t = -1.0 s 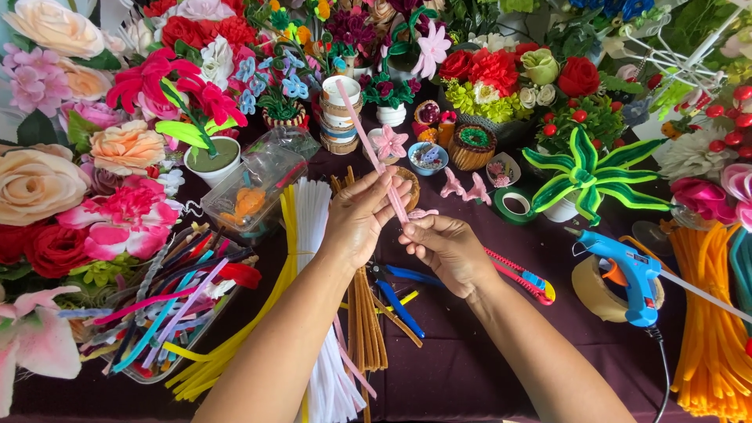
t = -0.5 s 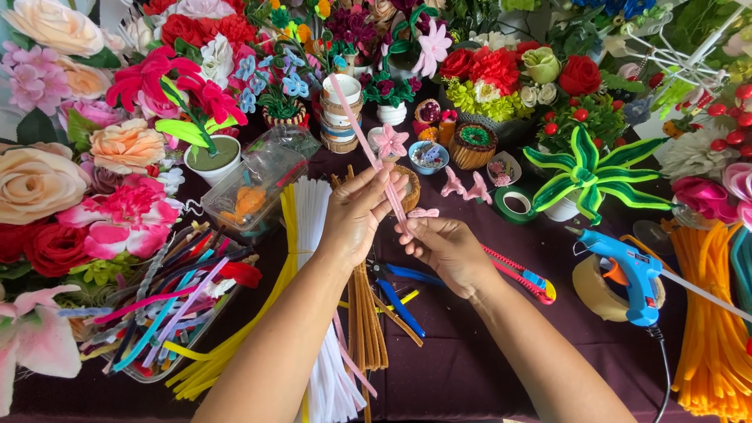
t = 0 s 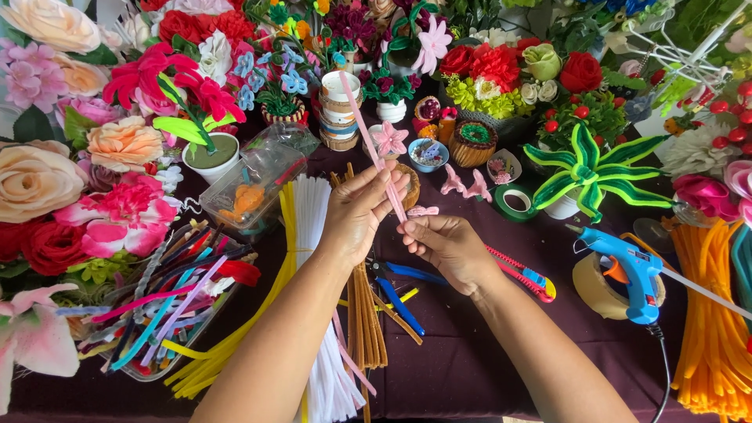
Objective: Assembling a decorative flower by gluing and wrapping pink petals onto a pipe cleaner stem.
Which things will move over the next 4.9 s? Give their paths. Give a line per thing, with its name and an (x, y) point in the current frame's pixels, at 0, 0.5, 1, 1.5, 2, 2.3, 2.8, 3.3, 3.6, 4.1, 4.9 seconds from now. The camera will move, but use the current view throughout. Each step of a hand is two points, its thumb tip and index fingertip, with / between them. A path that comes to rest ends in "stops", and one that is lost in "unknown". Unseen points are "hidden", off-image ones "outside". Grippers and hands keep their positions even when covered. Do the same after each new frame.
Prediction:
pink pipe cleaners: (375, 154) (434, 198) (418, 220) (413, 229) (406, 236) (407, 238) (406, 245) (407, 247) (404, 252) (385, 201) (387, 194)
left hand: (388, 172)/(391, 157) (430, 216)/(432, 209) (423, 210)/(428, 200) (425, 202)/(429, 194) (429, 207)/(435, 204) (429, 215)/(435, 214) (433, 222)/(438, 218) (436, 231)/(441, 222) (432, 238)/(441, 231) (385, 174)/(386, 159) (383, 170)/(383, 153)
right hand: (404, 225)/(400, 231) (445, 195)/(437, 186) (419, 214)/(420, 201) (415, 218)/(421, 193) (413, 227)/(422, 194) (432, 209)/(424, 201) (429, 220)/(425, 216) (437, 218)/(435, 217) (431, 223)/(428, 221) (392, 230)/(396, 219) (399, 221)/(387, 240)

